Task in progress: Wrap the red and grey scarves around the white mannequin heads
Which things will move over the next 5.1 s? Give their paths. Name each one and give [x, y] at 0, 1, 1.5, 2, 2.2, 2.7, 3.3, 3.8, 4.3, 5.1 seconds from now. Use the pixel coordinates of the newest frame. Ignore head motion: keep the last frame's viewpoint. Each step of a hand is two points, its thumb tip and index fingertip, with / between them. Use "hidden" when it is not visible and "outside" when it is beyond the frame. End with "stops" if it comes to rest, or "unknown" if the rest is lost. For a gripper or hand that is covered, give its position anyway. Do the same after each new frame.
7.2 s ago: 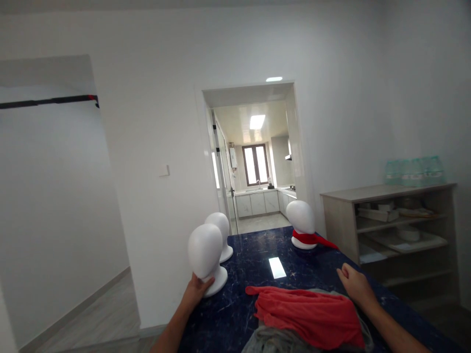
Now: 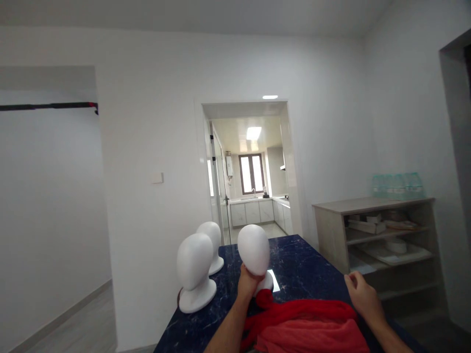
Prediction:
white mannequin head: [255, 256] [164, 317] [169, 301] stops
red scarf: [298, 310] [298, 310] [298, 310] [298, 310] [296, 308] [249, 297] [233, 275] [225, 275] [224, 275] [224, 284]
coral pink scarf: [313, 336] [313, 336] [313, 336] [313, 336] [320, 340] [296, 304] [242, 263] [239, 261] [238, 257] [240, 261]
grey scarf: hidden outside outside outside [264, 352] [278, 328] [271, 293] [252, 285] [247, 274] [243, 289]
left hand: [263, 274]/[249, 259] [168, 352]/[162, 333] unknown
right hand: [345, 275]/[347, 281] [347, 282]/[354, 292] [344, 279]/[353, 293] [347, 282]/[353, 292] [345, 281]/[352, 290] [340, 281]/[347, 290] [338, 281]/[345, 290] [339, 281]/[345, 290] [340, 281]/[344, 289] [342, 288]/[342, 296]

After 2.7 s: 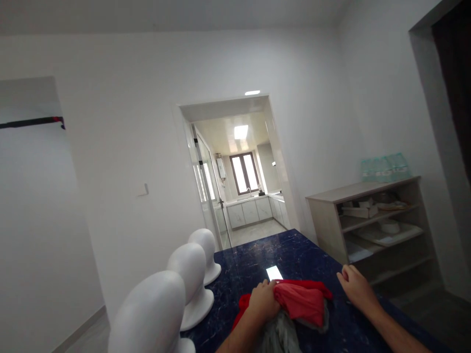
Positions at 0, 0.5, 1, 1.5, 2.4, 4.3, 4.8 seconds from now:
red scarf: [245, 306] [226, 284] [219, 286] [219, 285] [218, 296] stops
coral pink scarf: [300, 299] [242, 264] [238, 264] [236, 262] [236, 267] stops
grey scarf: [280, 333] [270, 296] [250, 290] [245, 279] [241, 296] stops
left hand: [279, 299]/[278, 286] [271, 281]/[269, 270] [250, 293]/[248, 284] [251, 285]/[248, 278] [289, 328]/[285, 305] unknown
right hand: [339, 272]/[346, 281] [337, 272]/[344, 281] [338, 272]/[344, 281] [338, 272]/[343, 280] [341, 279]/[342, 287] [336, 280]/[336, 288] [335, 280]/[336, 287]

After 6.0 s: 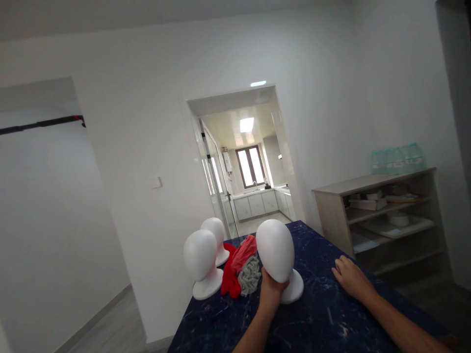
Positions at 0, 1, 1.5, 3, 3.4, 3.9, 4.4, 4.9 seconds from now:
red scarf: [230, 274] [228, 269] [219, 239] [307, 243] [280, 258] [282, 204] [284, 246] [268, 255]
left hand: [288, 281]/[271, 262] [228, 262]/[230, 266] [220, 187]/[228, 192] [229, 150]/[246, 149] [252, 160]/[267, 165] [239, 191]/[242, 193] [249, 170]/[257, 167] [213, 137]/[222, 141]
right hand: [334, 266]/[338, 273] [335, 266]/[339, 273] [341, 251]/[350, 263] [314, 242]/[302, 235] [276, 240]/[263, 219] [293, 208]/[298, 215] [286, 255]/[288, 262] [280, 288]/[266, 288]

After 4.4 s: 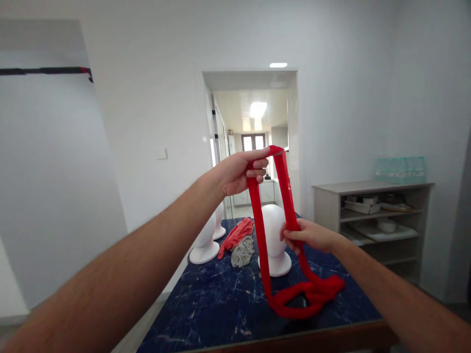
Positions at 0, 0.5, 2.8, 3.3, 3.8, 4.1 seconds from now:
red scarf: [290, 221] [280, 221] [295, 267] [289, 265] stops
left hand: [269, 149]/[277, 148] [241, 111]/[250, 117] [282, 278]/[286, 275] [285, 275]/[287, 270] [285, 272]/[285, 264] [280, 267]/[279, 263]
right hand: [286, 233]/[285, 239] [281, 254]/[267, 254] [296, 250]/[293, 252] [289, 263]/[287, 261] [287, 271]/[285, 272] [302, 270]/[296, 266]

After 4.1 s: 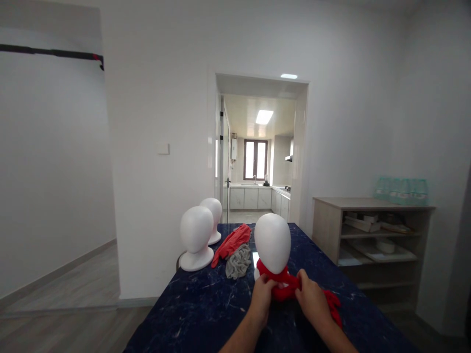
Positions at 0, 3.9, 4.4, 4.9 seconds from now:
white mannequin head: [272, 249] hidden [293, 222] [294, 223]
red scarf: [287, 282] hidden [293, 236] [297, 238]
left hand: [280, 284]/[279, 280] [272, 294]/[265, 269] [272, 293]/[264, 269] [268, 283]/[265, 268]

